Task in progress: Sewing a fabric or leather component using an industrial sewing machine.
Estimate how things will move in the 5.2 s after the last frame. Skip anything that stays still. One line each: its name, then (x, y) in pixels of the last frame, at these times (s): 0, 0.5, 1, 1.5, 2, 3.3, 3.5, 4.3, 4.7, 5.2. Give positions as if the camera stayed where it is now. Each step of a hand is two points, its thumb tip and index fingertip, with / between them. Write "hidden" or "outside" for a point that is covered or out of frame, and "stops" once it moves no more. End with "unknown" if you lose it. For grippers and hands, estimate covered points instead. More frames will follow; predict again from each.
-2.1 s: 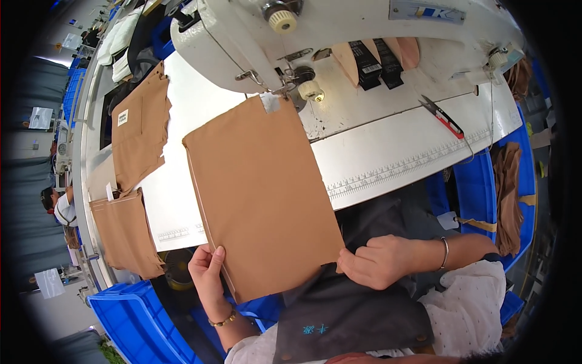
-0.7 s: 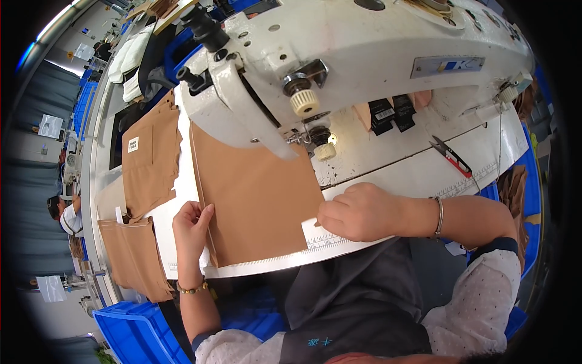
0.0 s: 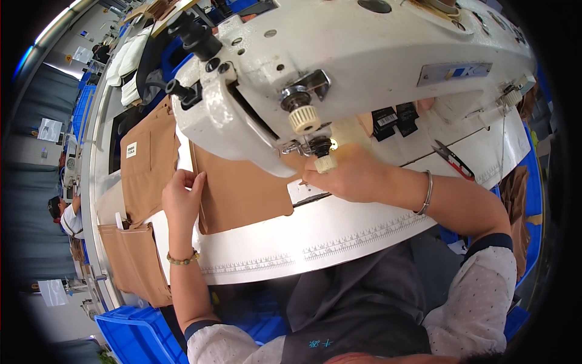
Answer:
brown fabric pouch lining: (244, 177) (229, 171) (218, 164) (213, 159) (209, 147) (239, 184) (240, 191) (244, 219) (248, 223) (249, 224)
left hand: (204, 176)/(197, 181) (285, 190)/(299, 174) (276, 177)/(291, 162) (268, 163)/(280, 151) (251, 157)/(255, 144) (193, 154)/(179, 136) (251, 200)/(229, 172) (293, 170)/(284, 170) (289, 161)/(283, 160) (291, 160)/(281, 160)
right hand: (318, 181)/(319, 179) (326, 180)/(321, 175) (329, 176)/(329, 173) (329, 171)/(336, 168) (323, 180)/(324, 176) (328, 256)/(302, 227) (331, 253)/(307, 222) (328, 210)/(313, 203) (325, 217)/(322, 211) (328, 214)/(321, 206)

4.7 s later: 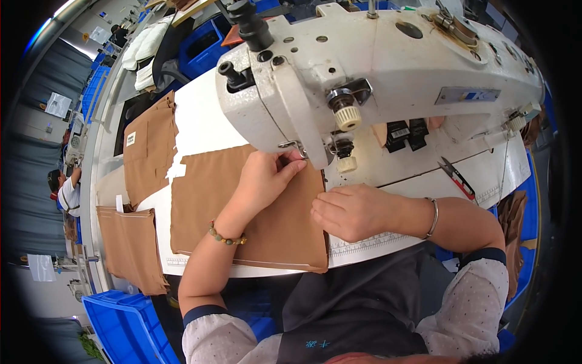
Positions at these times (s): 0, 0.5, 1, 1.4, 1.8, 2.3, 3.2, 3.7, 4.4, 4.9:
brown fabric pouch lining: (255, 218) (255, 220) (260, 221) (259, 217) (259, 222) (251, 203) (256, 205) (247, 195) (231, 172) (222, 163)
left hand: (301, 162)/(295, 161) (302, 162)/(293, 161) (305, 157)/(297, 151) (301, 152)/(300, 143) (300, 167)/(293, 153) (301, 257)/(308, 249) (318, 261)/(320, 254) (314, 230)/(315, 199) (306, 183)/(301, 157) (306, 180)/(302, 161)
right hand: (331, 220)/(329, 214) (334, 217)/(328, 209) (333, 213)/(326, 204) (334, 208)/(324, 199) (336, 214)/(324, 204) (344, 254)/(335, 235) (346, 258)/(340, 252) (345, 251)/(348, 248) (335, 203)/(338, 201) (329, 179)/(329, 176)

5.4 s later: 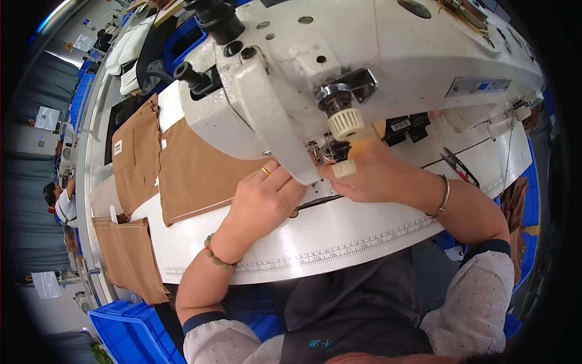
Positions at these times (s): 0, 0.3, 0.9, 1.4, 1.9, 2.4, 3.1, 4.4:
brown fabric pouch lining: (214, 168) (217, 168) (215, 168) (206, 163) (197, 163) (238, 262) (280, 265) (185, 308)
left hand: (297, 188)/(307, 179) (299, 191)/(311, 180) (292, 190)/(308, 178) (285, 163)/(292, 156) (255, 176)/(241, 173) (179, 254)/(159, 267) (261, 226)/(250, 219) (177, 264)/(174, 263)
right hand: (334, 178)/(338, 175) (336, 177)/(339, 175) (333, 174)/(335, 173) (333, 168)/(333, 164) (334, 169)/(332, 167) (289, 238)/(278, 174) (337, 291)/(331, 267) (244, 310)/(232, 304)

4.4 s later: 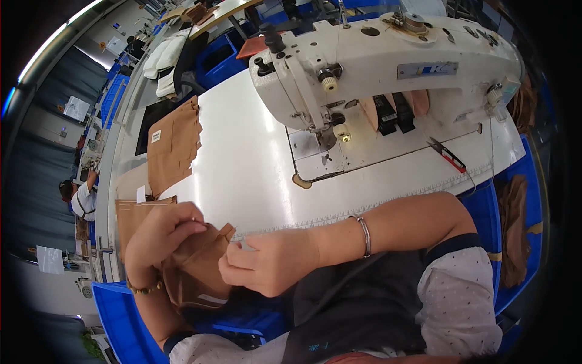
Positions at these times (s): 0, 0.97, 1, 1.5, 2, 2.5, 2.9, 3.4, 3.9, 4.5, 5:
brown fabric pouch lining: (202, 264) (269, 180) (269, 180) (266, 179) (248, 159) (251, 174) (253, 172) (242, 161) (264, 161) (189, 141) (233, 174)
left hand: (201, 227)/(199, 225) (305, 143)/(300, 131) (306, 142)/(300, 130) (301, 145)/(294, 135) (306, 170)/(309, 156) (307, 176)/(310, 154) (306, 175)/(315, 158) (297, 151)/(300, 145) (225, 114)/(220, 108) (121, 152)/(115, 139) (259, 210)/(252, 193)
right hand: (255, 269)/(246, 259) (334, 195)/(333, 184) (335, 194)/(334, 183) (332, 190)/(325, 179) (329, 177)/(328, 170) (334, 202)/(334, 187) (332, 196)/(328, 183) (325, 176)/(330, 171) (374, 258)/(377, 236) (348, 312)/(325, 274) (341, 320)/(314, 302)

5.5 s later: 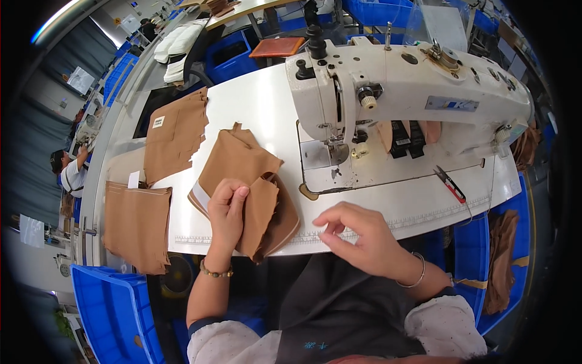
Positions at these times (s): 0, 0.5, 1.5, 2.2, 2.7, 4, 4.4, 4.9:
brown fabric pouch lining: (246, 191) (281, 227) (290, 225) (228, 221) (278, 203) (266, 187) (262, 187) (259, 173)
left hand: (249, 188)/(248, 193) (219, 196)/(229, 206) (253, 201)/(254, 202) (261, 159)/(254, 156) (315, 163)/(312, 159) (316, 183)/(320, 162) (322, 193)/(329, 171) (322, 169)/(320, 152)
right hand: (323, 241)/(320, 225) (300, 214)/(316, 211) (319, 212)/(312, 192) (297, 234)/(293, 222) (338, 214)/(343, 209) (340, 203)/(339, 193) (342, 204)/(339, 192) (338, 187)/(342, 181)

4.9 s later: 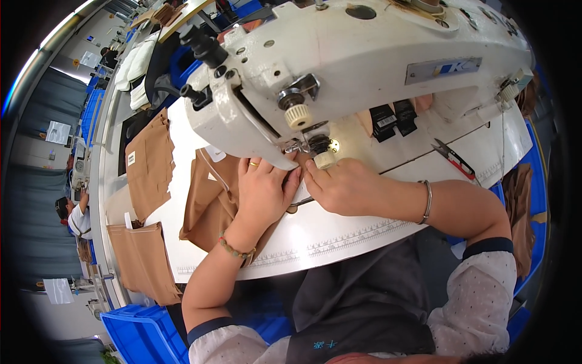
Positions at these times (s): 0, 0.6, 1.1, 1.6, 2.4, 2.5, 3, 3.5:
brown fabric pouch lining: (229, 196) (225, 188) (224, 189) (225, 197) (215, 234) (227, 231) (285, 224) (478, 237)
left hand: (297, 171)/(291, 153) (290, 158)/(283, 152) (293, 155)/(278, 160) (284, 165)/(277, 151) (169, 252)/(171, 239) (162, 250)/(165, 237) (213, 221)/(191, 210) (218, 221)/(205, 211)
right hand: (320, 186)/(323, 180) (324, 184)/(313, 171) (324, 183)/(327, 179) (325, 181)/(318, 172) (268, 209)/(274, 205) (309, 199)/(311, 201) (318, 276)/(307, 242) (518, 255)/(519, 231)

